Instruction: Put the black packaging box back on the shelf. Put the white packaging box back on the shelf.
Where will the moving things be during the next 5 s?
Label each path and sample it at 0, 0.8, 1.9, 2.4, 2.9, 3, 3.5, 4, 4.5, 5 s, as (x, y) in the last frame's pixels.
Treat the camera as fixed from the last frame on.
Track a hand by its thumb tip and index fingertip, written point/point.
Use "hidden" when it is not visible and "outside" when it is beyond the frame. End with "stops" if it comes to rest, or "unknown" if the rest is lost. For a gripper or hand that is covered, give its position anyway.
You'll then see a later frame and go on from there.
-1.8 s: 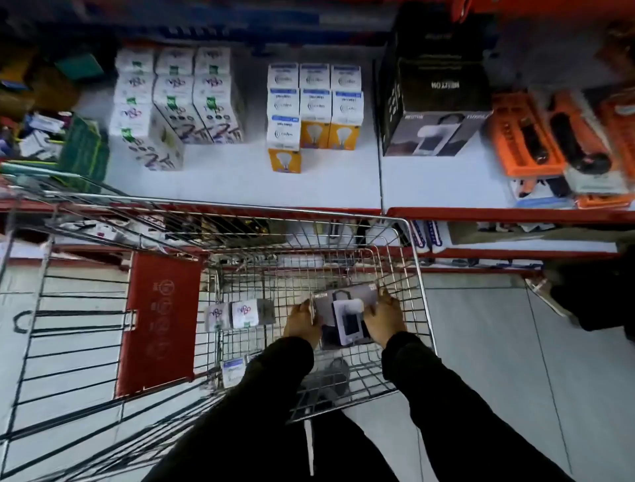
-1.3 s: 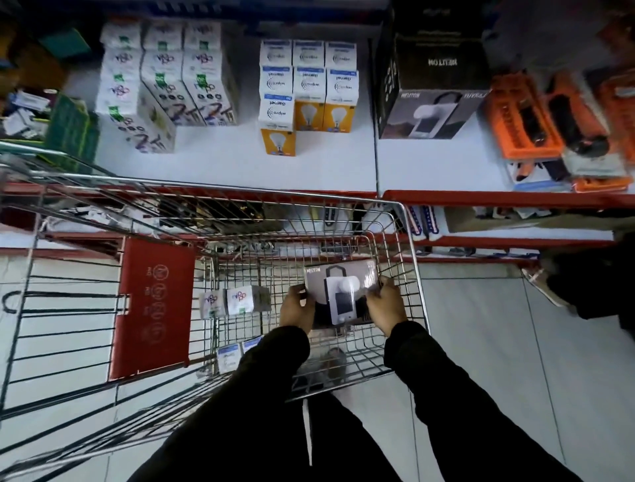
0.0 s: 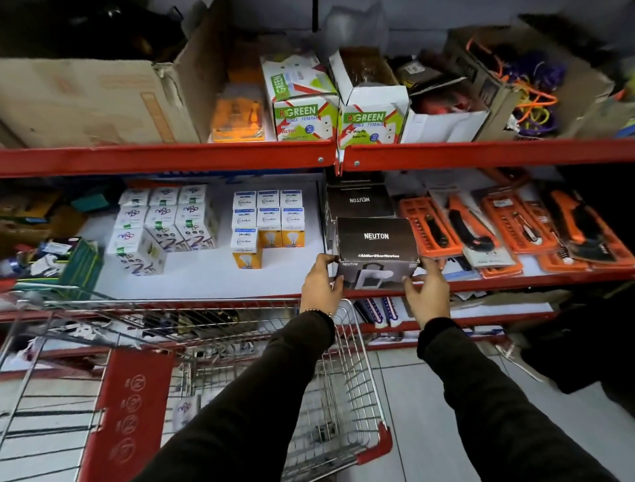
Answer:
white Nippo box: (185, 411) (185, 411) (210, 404) (193, 407) (161, 361) (152, 343) (151, 253) (164, 249) stops
white Nippo box: (213, 400) (213, 400) (222, 397) (209, 396) (185, 358) (178, 340) (180, 252) (189, 247) stops
left hand: (339, 277)/(334, 260) (336, 283)/(327, 262) (184, 418)/(192, 379) (168, 415)/(185, 395) (151, 377)/(157, 336) (137, 363)/(148, 318) (127, 263)/(142, 233) (145, 251)/(161, 232) (142, 259)/(160, 232) (169, 339)/(179, 314)
right hand: (406, 278)/(416, 259) (400, 281)/(416, 263) (220, 414)/(221, 381) (214, 412)/(215, 379) (176, 384)/(191, 339) (167, 367)/(183, 321) (178, 272)/(181, 233) (191, 256)/(189, 233) (189, 255)/(189, 233) (200, 332)/(201, 314)

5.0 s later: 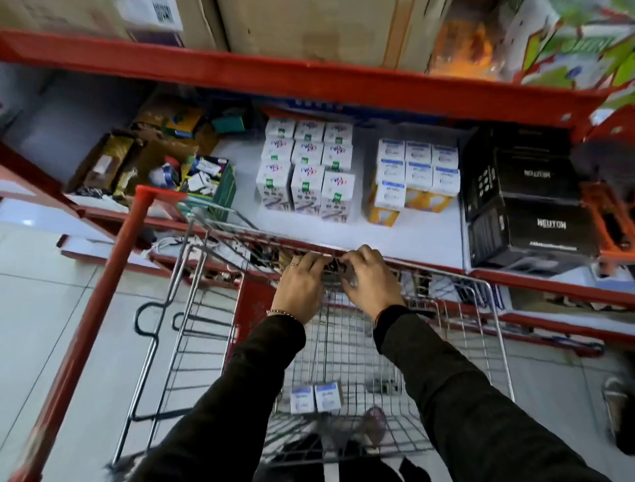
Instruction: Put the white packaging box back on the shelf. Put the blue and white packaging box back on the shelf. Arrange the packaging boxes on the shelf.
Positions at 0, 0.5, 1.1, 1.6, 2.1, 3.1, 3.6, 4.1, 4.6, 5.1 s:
blue and white bulb box: (302, 400) (306, 395) (311, 393) (349, 341) (424, 266) (426, 206) (419, 210) (418, 204) stops
blue and white bulb box: (327, 397) (327, 395) (331, 393) (383, 340) (465, 262) (448, 212) (450, 216) (448, 209) stops
left hand: (318, 281)/(326, 259) (309, 402)/(311, 363) (306, 401)/(307, 371) (348, 358)/(350, 323) (427, 282)/(430, 244) (427, 216)/(435, 185) (422, 220)/(410, 225) (422, 209)/(420, 214) (411, 206)/(407, 219) (312, 203)/(313, 213)
right hand: (343, 281)/(344, 262) (337, 393)/(332, 364) (338, 397)/(331, 371) (383, 364)/(378, 324) (454, 284)/(465, 243) (452, 222)/(455, 189) (469, 224)/(454, 225) (459, 211)/(448, 217) (463, 210)/(447, 217) (376, 206)/(365, 214)

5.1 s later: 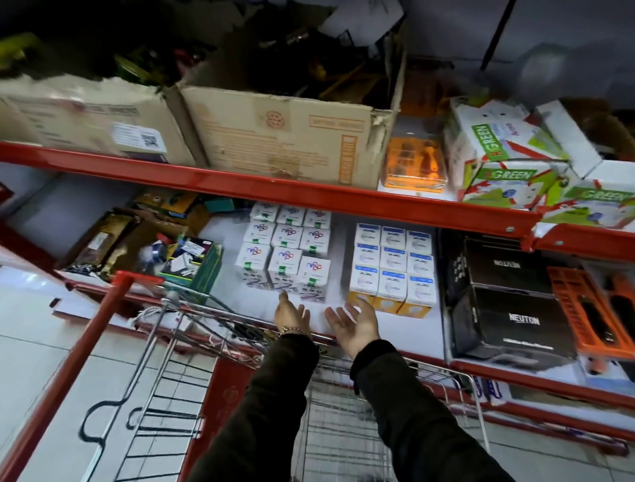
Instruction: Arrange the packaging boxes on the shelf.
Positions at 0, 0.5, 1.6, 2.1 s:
left hand: (287, 290)/(290, 297) (284, 278)/(266, 277) (337, 309)/(341, 311) (488, 337)/(462, 320)
right hand: (349, 294)/(339, 301) (311, 278)/(312, 276) (428, 338)/(416, 338) (562, 348)/(567, 346)

